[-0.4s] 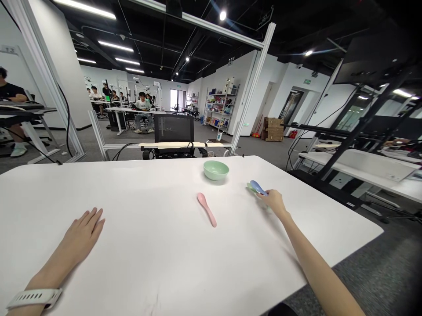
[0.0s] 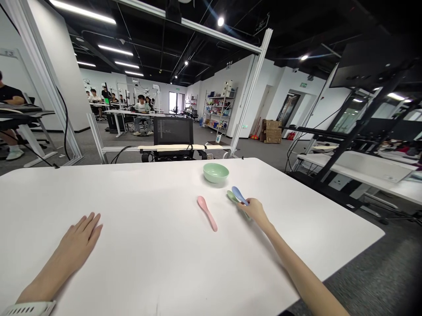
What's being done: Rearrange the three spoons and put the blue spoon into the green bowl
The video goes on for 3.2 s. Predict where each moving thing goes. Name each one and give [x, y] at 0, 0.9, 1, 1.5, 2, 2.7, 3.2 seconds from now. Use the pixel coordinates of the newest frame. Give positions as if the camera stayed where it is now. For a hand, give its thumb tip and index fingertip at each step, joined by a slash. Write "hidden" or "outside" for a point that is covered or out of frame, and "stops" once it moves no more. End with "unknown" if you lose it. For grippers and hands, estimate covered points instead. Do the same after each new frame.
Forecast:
blue plastic spoon: [243, 199] [241, 200] [241, 200] [255, 194] [258, 196] [258, 196] [260, 198]
right hand: [239, 204]/[243, 208] [238, 205]/[241, 208] [237, 205]/[241, 208] [251, 192]/[254, 196] [257, 192]/[258, 198] [258, 194]/[258, 198] [240, 199]/[238, 194]

